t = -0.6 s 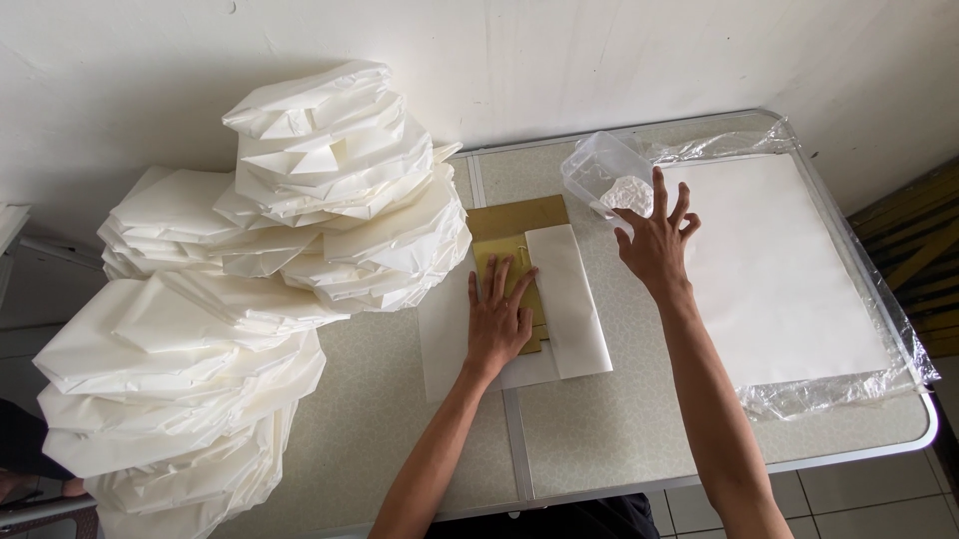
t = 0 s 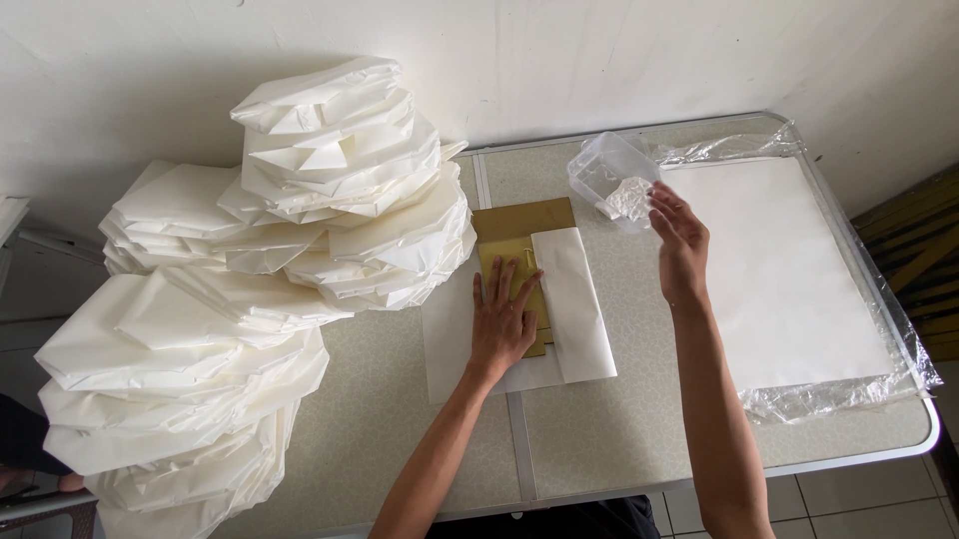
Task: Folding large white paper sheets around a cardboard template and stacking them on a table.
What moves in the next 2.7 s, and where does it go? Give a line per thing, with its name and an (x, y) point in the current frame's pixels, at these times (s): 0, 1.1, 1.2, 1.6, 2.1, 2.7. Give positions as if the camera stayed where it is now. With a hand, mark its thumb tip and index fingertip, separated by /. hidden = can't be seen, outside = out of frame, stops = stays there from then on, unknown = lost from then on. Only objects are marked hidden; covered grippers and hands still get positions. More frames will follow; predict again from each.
white paper sheet folded around template: (562, 307) (562, 307) (562, 307) (563, 301) (562, 289) (560, 282)
left hand: (525, 315)/(542, 275) (527, 316)/(540, 275) (527, 315)/(541, 274) (529, 307)/(541, 266) (529, 292)/(539, 254) (526, 286)/(536, 247)
right hand: (651, 211)/(652, 190) (569, 324)/(553, 319) (570, 327)/(554, 321) (574, 331)/(557, 332) (581, 326)/(557, 311) (588, 321)/(562, 297)

